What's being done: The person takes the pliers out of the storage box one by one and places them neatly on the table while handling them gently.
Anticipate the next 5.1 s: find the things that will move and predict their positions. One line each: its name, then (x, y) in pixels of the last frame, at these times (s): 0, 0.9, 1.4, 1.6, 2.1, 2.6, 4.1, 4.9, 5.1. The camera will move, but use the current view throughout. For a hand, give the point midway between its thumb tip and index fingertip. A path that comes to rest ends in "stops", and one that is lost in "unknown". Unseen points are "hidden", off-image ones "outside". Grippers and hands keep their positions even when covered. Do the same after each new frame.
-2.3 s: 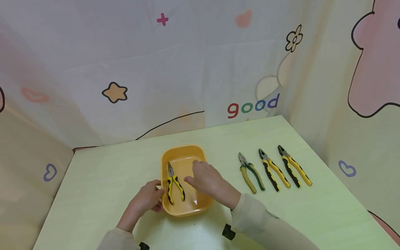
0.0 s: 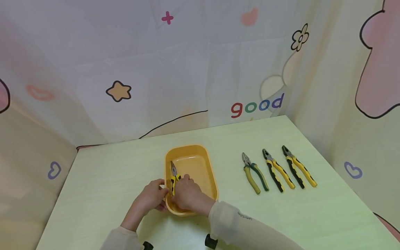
yellow and black needle-nose pliers: (176, 181) (181, 178) (184, 176) (185, 174) (185, 172) (187, 172) (185, 166) (187, 154) (187, 151)
right hand: (181, 192) (188, 187) (188, 183) (188, 177) (190, 172) (189, 170) (186, 165) (188, 155) (189, 151)

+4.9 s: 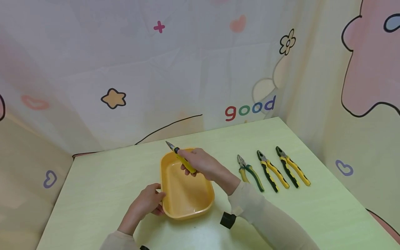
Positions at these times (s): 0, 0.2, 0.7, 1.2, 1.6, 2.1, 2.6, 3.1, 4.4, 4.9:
yellow and black needle-nose pliers: (181, 157) (182, 154) (182, 147) (185, 140) (189, 137) (193, 135) (193, 135) (192, 136) (200, 139) (207, 140)
right hand: (183, 158) (183, 153) (183, 147) (186, 142) (191, 138) (194, 140) (195, 140) (195, 139) (202, 143) (209, 143)

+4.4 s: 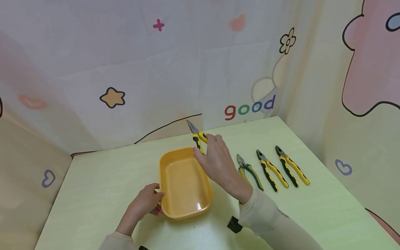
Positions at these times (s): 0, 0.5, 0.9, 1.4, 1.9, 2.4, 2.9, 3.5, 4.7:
yellow and black needle-nose pliers: (200, 138) (207, 139) (216, 138) (223, 138) (231, 139) (235, 139) (234, 139) (233, 141) (232, 147)
right hand: (202, 142) (209, 142) (217, 142) (224, 140) (230, 141) (235, 140) (234, 141) (233, 143) (232, 148)

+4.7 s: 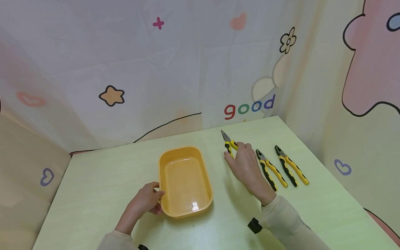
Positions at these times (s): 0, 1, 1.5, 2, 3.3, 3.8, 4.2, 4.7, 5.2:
yellow and black needle-nose pliers: (231, 147) (231, 154) (231, 158) (230, 161) (227, 169) stops
right hand: (231, 147) (232, 154) (231, 156) (231, 159) (228, 167) (228, 169) (227, 171) (227, 174) (227, 175)

